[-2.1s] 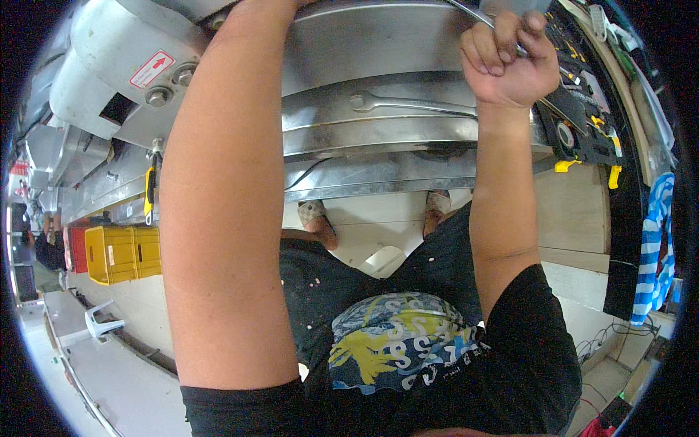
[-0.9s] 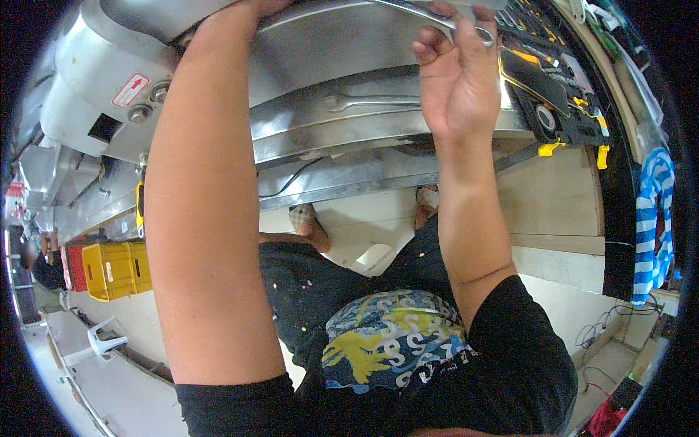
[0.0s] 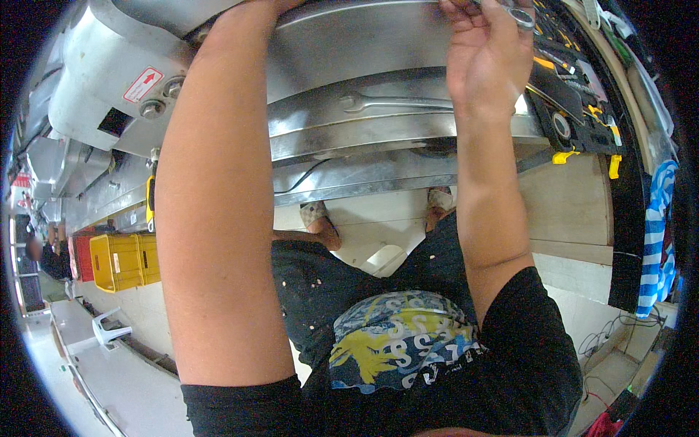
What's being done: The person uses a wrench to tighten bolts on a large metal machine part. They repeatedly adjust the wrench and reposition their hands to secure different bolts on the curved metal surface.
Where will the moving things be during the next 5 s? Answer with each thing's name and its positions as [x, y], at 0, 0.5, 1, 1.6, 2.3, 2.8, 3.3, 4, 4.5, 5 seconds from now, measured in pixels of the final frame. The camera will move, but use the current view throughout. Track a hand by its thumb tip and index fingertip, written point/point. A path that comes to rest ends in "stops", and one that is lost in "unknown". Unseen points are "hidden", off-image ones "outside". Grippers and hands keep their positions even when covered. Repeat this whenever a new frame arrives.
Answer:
silver combination wrench: [486, 5] [373, 29] [407, 19] [368, 38] [457, 5] [436, 4] [452, 5] [261, 64] [459, 6] [456, 4]
right hand: [490, 4]/outside [351, 33]/[355, 27] [395, 39]/[407, 35] [343, 46]/[343, 37] [492, 21]/[506, 10] [442, 16]/outside [451, 11]/outside [260, 74]/[247, 48] [487, 10]/outside outside

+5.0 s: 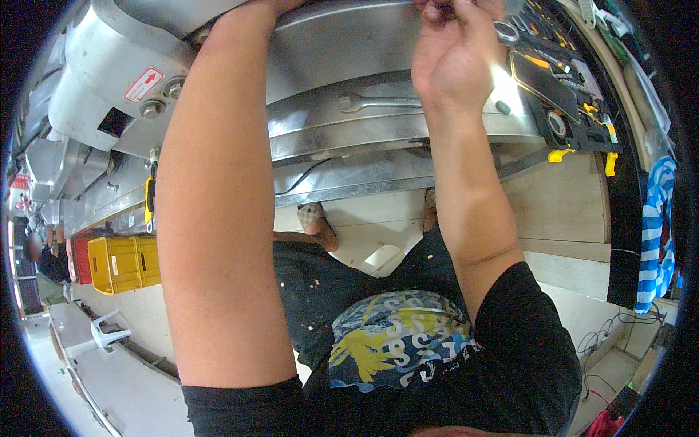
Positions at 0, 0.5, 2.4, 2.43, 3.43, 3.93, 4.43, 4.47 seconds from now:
silver combination wrench: [453, 5] [454, 4] [318, 27] [323, 24] [447, 2] [313, 27] [452, 13] [455, 14]
right hand: outside outside [283, 79]/[279, 63] [284, 81]/[279, 63] [484, 3]/outside [255, 91]/[250, 72] [503, 59]/[513, 23] [506, 57]/[515, 22]

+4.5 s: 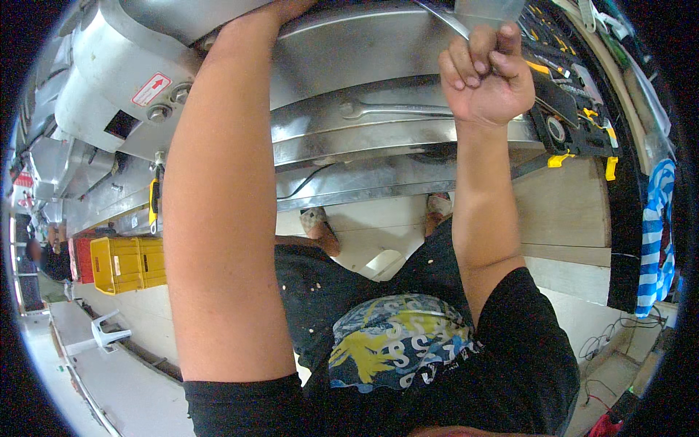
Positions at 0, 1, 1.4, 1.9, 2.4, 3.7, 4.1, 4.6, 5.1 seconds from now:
silver combination wrench: [450, 21] [445, 16] [439, 14] [414, 12] [341, 50] [444, 9] [402, 11] [452, 24] [446, 13]
right hand: [500, 63]/[509, 27] [501, 35]/[497, 3] [494, 33]/[494, 9] [456, 32]/[446, 7] [327, 113]/[307, 84] [481, 3]/outside [396, 4]/outside [488, 34]/[501, 22] [478, 3]/outside

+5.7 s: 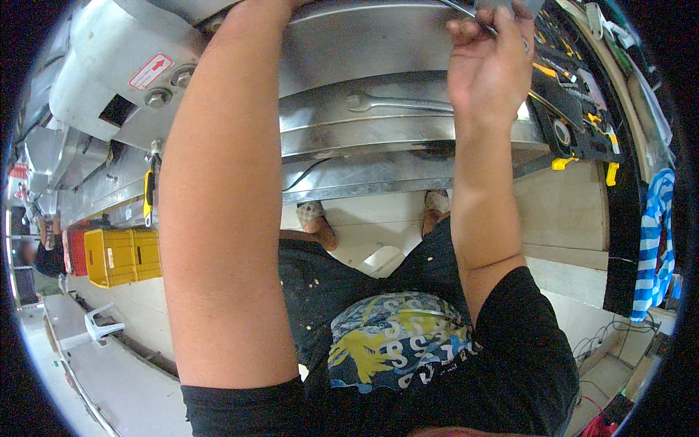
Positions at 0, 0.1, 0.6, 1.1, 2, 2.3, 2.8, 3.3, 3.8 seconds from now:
silver combination wrench: [467, 12] [465, 11] [472, 10] [459, 12] [435, 22] [449, 16] [467, 20] [444, 10] [427, 12]
left hand: outside outside outside outside outside outside [376, 71]/[353, 11] [312, 225]/[311, 212] [311, 227]/[315, 217]
right hand: [506, 12]/outside [506, 8]/outside [513, 8]/outside [493, 19]/[504, 10] [456, 59]/[470, 30] [473, 43]/[478, 11] [503, 45]/[510, 15] [492, 32]/[498, 8] [477, 41]/[491, 16]

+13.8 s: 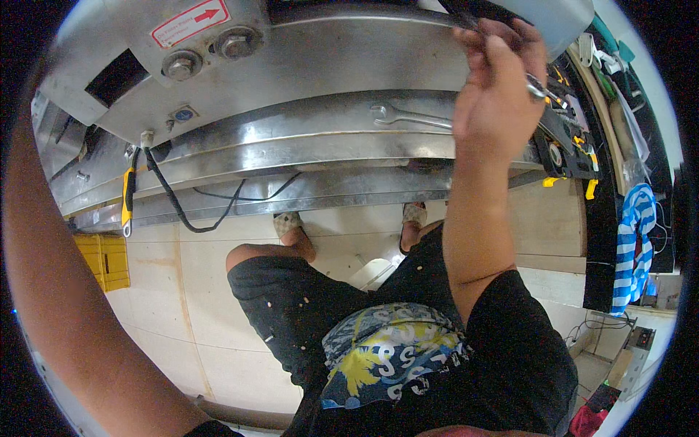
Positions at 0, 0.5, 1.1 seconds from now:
silver combination wrench: [481, 31] [398, 82] [407, 224]
right hand: [491, 40]/[502, 20] [362, 131]/[362, 118] [428, 265]/[433, 252]

